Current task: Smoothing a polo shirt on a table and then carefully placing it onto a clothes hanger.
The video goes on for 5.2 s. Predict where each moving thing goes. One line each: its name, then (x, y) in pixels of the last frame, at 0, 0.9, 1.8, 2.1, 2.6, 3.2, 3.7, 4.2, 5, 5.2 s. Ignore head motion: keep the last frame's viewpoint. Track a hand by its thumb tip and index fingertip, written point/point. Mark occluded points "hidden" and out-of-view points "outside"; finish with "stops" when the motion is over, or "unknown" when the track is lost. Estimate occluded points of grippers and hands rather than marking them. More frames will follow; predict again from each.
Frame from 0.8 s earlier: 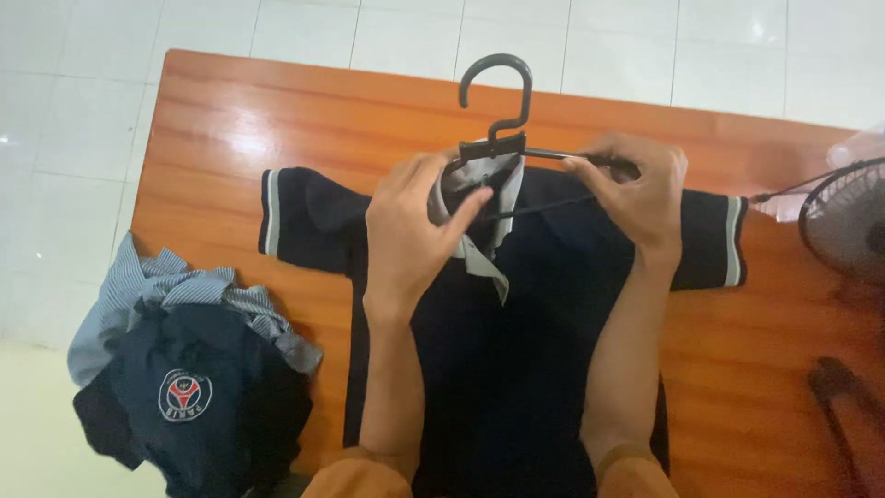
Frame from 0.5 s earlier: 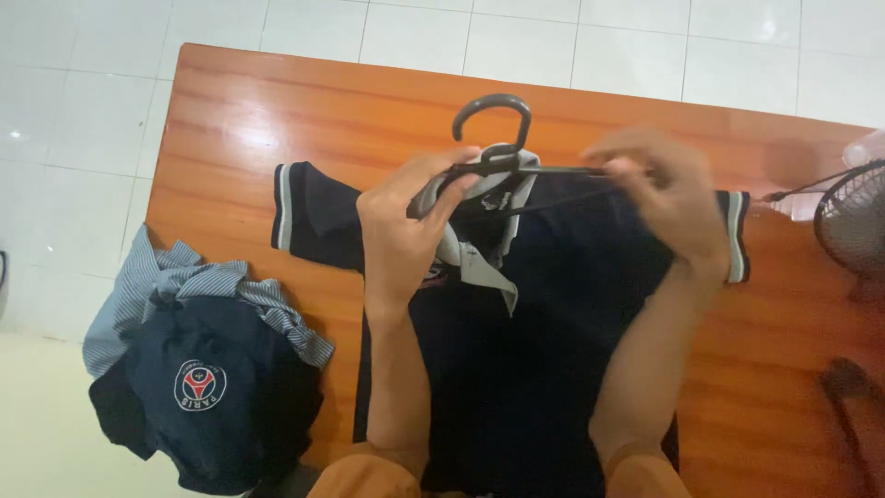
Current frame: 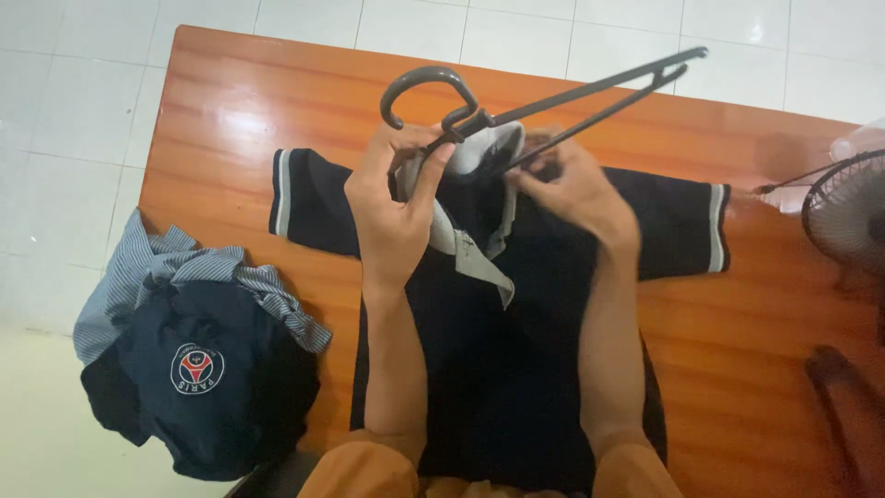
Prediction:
navy polo shirt with gray collar: (505, 339) (534, 332) (531, 341) (534, 346) (522, 345) (532, 362) (570, 433) (571, 493) (556, 403) (554, 394)
black plastic hanger: (473, 127) (489, 180) (492, 199) (491, 176) (530, 166) (615, 151) (671, 199) (702, 266) (648, 123) (641, 105)
left hand: (450, 149)/(437, 139) (472, 184)/(475, 163) (506, 202)/(493, 192) (517, 187)/(498, 166) (483, 190)/(489, 174) (496, 196)/(465, 150) (479, 225)/(489, 174) (545, 314)/(544, 263) (464, 394)/(480, 375) (399, 449)/(405, 433)
right hand: (520, 173)/(529, 144) (724, 141)/(744, 110) (714, 162)/(762, 134) (595, 265)/(589, 244) (547, 172)/(555, 157) (616, 154)/(627, 141) (670, 193)/(681, 184) (733, 271)/(722, 254) unknown

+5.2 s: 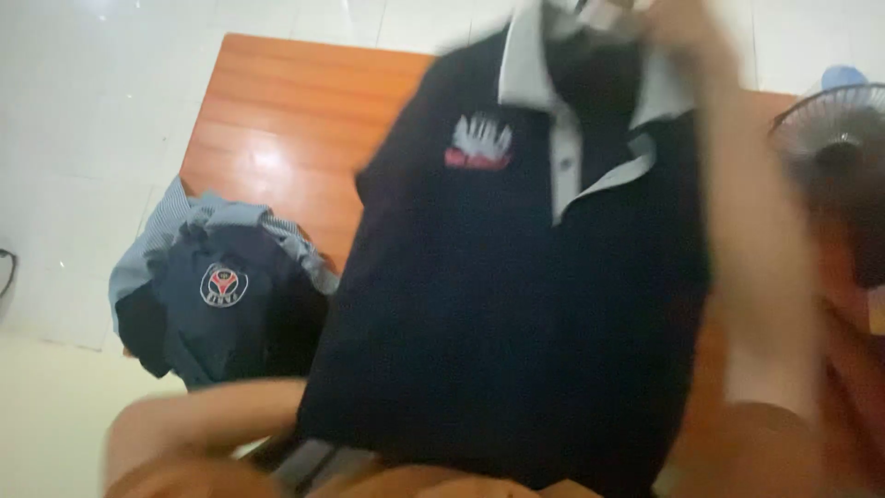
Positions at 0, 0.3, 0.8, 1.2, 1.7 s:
navy polo shirt with gray collar: (526, 270) (516, 265) (505, 257) (504, 241) (506, 221)
black plastic hanger: (608, 14) (567, 57) (541, 52) stops
left hand: (382, 304)/(390, 305) (326, 362)/(323, 362) (497, 123)/(511, 103) (517, 122)/(517, 106) (518, 102)/(514, 98)
right hand: (580, 32)/(588, 17) (552, 62)/(568, 48) (555, 138)/(533, 115) (537, 109)/(541, 98) (528, 121)/(531, 112)

